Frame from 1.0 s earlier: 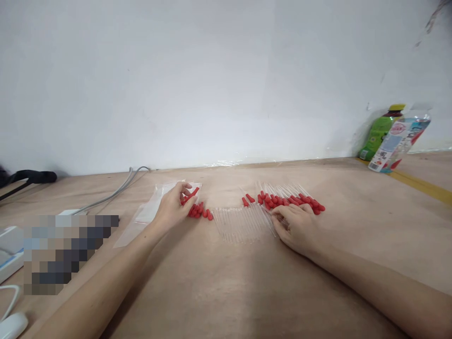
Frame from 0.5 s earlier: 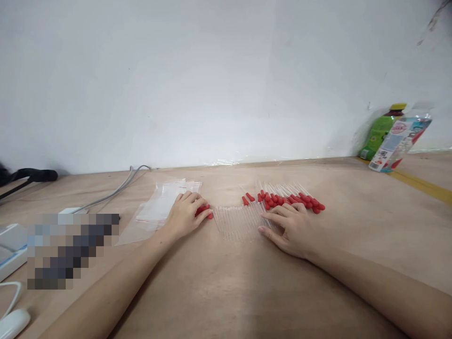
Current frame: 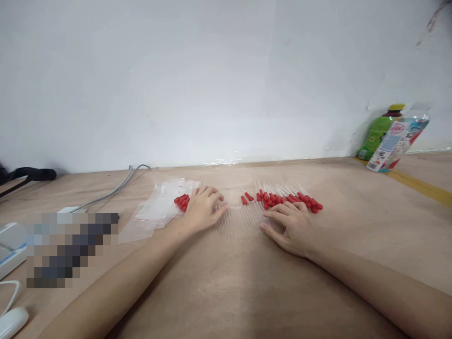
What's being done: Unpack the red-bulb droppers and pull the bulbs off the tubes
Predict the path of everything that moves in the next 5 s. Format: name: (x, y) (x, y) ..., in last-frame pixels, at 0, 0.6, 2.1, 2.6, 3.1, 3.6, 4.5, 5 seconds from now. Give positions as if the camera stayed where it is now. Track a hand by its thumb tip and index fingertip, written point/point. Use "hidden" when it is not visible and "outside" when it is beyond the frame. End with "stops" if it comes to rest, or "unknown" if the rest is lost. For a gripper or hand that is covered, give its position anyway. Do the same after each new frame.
red rubber bulb: (244, 200) hidden (240, 233) (221, 221) (218, 211) (203, 194) hidden hidden
clear glass tube: (239, 189) (244, 189) (250, 233) (271, 209) (275, 213) (269, 218) hidden hidden
clear glass tube: (242, 187) (242, 187) (242, 187) (242, 187) (242, 187) (242, 187) (242, 187) (244, 201)
left hand: (228, 206)/(223, 202) (240, 196)/(233, 201) (243, 231)/(246, 229) (222, 222)/(225, 218) (214, 216)/(221, 207) (204, 199)/(200, 193) (223, 191)/(219, 191) (248, 195)/(243, 197)
right hand: (264, 225)/(264, 217) (270, 214)/(268, 212) (255, 231)/(247, 230) (280, 216)/(273, 211) (281, 216)/(277, 218) (271, 218)/(266, 215) (275, 214)/(270, 211) (278, 209)/(273, 210)

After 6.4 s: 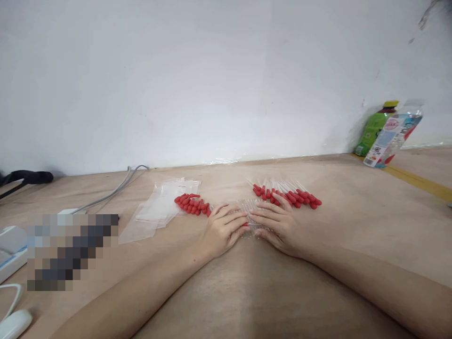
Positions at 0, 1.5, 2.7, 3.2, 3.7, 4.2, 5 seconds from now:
red rubber bulb: (244, 224) (191, 193) hidden hidden hidden hidden hidden
clear glass tube: (254, 225) (277, 210) hidden hidden hidden hidden hidden
red rubber bulb: (256, 191) (256, 191) (258, 192) (236, 193) (228, 220) (239, 227) (245, 233)
clear glass tube: hidden hidden hidden (238, 173) (248, 217) (256, 226) (251, 232)
left hand: (248, 227)/(250, 221) (201, 196)/(197, 196) (256, 186)/(253, 188) (239, 183)/(237, 191) (230, 221)/(232, 218) (242, 228)/(242, 225) (248, 235)/(250, 230)
right hand: (257, 228)/(249, 220) (283, 211)/(283, 214) (277, 210)/(274, 214) (278, 209)/(275, 209) (279, 212)/(272, 199) (258, 229)/(251, 222) (259, 234)/(249, 228)

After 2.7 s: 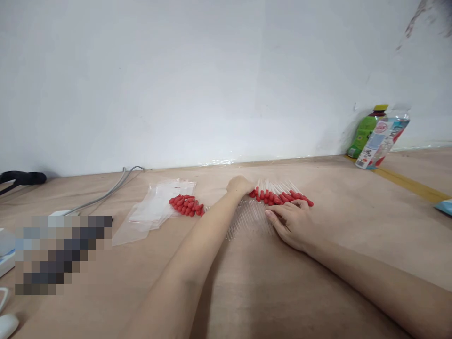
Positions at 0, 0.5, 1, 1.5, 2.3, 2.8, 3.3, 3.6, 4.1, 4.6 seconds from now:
red rubber bulb: (251, 194) (228, 195) (219, 222) (230, 229) (236, 235) (234, 236) (209, 214) (176, 190) (174, 194) (176, 201)
clear glass tube: hidden (232, 175) (241, 219) (248, 228) (244, 234) (243, 236) (270, 204) (273, 210) (271, 208) (267, 217)
left hand: (251, 188)/(248, 190) (233, 185)/(231, 193) (223, 222)/(225, 219) (234, 230)/(234, 227) (240, 237)/(243, 231) (238, 238)/(240, 237) (211, 214)/(214, 212) (180, 191)/(181, 186) (179, 194)/(172, 193) (180, 192)/(175, 196)
right hand: (269, 212)/(267, 215) (270, 211)/(268, 210) (272, 214)/(264, 201) (251, 231)/(244, 224) (251, 236)/(242, 230) (255, 239)/(244, 234) (280, 211)/(274, 202) (282, 214)/(279, 212) (278, 211)/(275, 212) (270, 217)/(268, 213)

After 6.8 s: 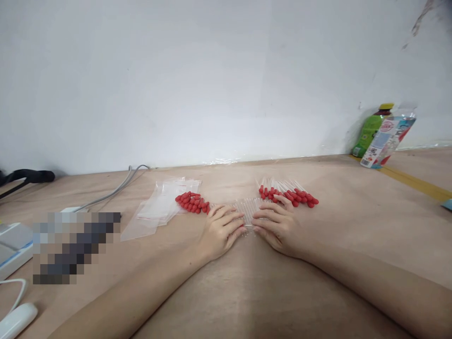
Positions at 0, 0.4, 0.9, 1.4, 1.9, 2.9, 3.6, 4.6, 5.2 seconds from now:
red rubber bulb: (242, 226) (242, 229) (242, 231) (210, 190) (206, 193) hidden hidden hidden hidden
clear glass tube: (251, 226) (250, 229) (251, 231) (280, 204) (283, 210) hidden hidden hidden hidden
red rubber bulb: hidden hidden hidden (262, 191) (262, 191) (259, 192) (235, 224) (247, 234) (241, 240)
clear glass tube: hidden hidden hidden hidden hidden (256, 181) (253, 221) (254, 234) (252, 240)
left hand: (245, 229)/(247, 223) (244, 230)/(247, 227) (243, 232)/(247, 231) (210, 193)/(215, 193) (210, 198)/(208, 195) (260, 186)/(254, 192) (233, 227)/(230, 225) (246, 236)/(249, 232) (244, 243)/(246, 241)
right hand: (257, 228)/(252, 225) (259, 232)/(247, 228) (265, 234)/(251, 229) (287, 212)/(281, 204) (289, 211)/(288, 215) (278, 217)/(275, 206) (264, 229)/(259, 214) (258, 237)/(252, 234) (264, 242)/(256, 241)

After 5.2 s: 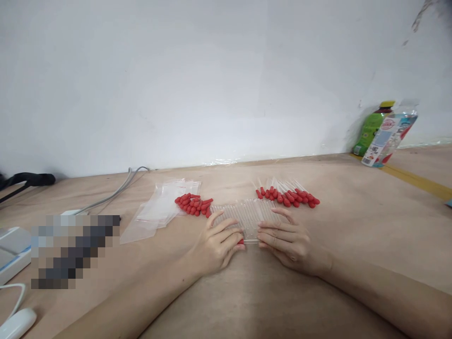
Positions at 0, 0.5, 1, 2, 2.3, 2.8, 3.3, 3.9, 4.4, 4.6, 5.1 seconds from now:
red rubber bulb: (241, 242) (167, 200) (177, 215) stops
clear glass tube: (252, 242) (268, 202) (271, 212) hidden hidden hidden hidden hidden hidden hidden hidden
red rubber bulb: hidden hidden hidden hidden (228, 191) (229, 227) (239, 233) (241, 241) (239, 241) (208, 211) (171, 205)
clear glass tube: hidden hidden hidden (252, 180) (242, 176) (251, 226) (250, 233) (249, 240) (251, 240) (280, 214) (257, 206)
left hand: (244, 245)/(246, 243) (173, 202)/(174, 202) (182, 201)/(174, 197) (254, 187)/(251, 192) (229, 193)/(232, 192) (232, 229)/(231, 226) (242, 237)/(244, 232) (242, 241)/(246, 240) (235, 240)/(241, 240) (207, 213)/(212, 211) (176, 208)/(171, 202)
right hand: (265, 244)/(256, 242) (276, 209)/(269, 202) (271, 211)/(267, 207) (277, 208)/(277, 212) (278, 207)/(275, 194) (262, 236)/(254, 218) (259, 233)/(250, 228) (258, 240)/(249, 239) (270, 239)/(254, 234) (281, 216)/(270, 208) (260, 205)/(257, 206)

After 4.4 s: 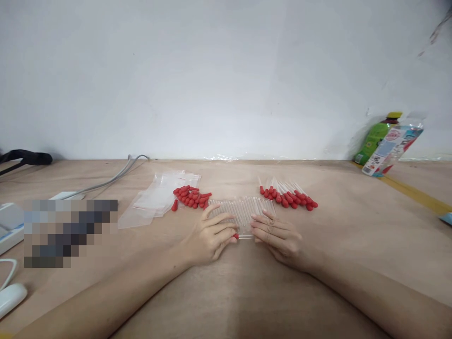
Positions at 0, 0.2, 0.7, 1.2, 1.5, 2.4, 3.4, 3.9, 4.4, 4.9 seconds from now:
red rubber bulb: (235, 236) (207, 204) (169, 195) (169, 199) stops
clear glass tube: (246, 236) (278, 214) (255, 204) hidden hidden hidden hidden hidden hidden hidden
red rubber bulb: hidden hidden hidden hidden hidden (227, 201) (237, 224) (235, 228) (166, 186) (169, 195)
clear glass tube: hidden hidden hidden hidden hidden (248, 197) (247, 224) (244, 230) (272, 201) (271, 205)
left hand: (231, 234)/(237, 235) (205, 206)/(210, 205) (174, 199)/(169, 193) (184, 185)/(182, 184) (242, 193)/(238, 193) (233, 202)/(233, 199) (242, 229)/(244, 224) (235, 232)/(240, 231) (171, 190)/(172, 187) (176, 190)/(170, 188)
right hand: (266, 237)/(251, 231) (278, 215)/(268, 207) (259, 203)/(255, 204) (245, 216)/(252, 208) (261, 212)/(264, 210) (266, 213)/(269, 192) (252, 226)/(243, 221) (259, 231)/(246, 229) (279, 205)/(276, 200) (275, 208)/(272, 208)

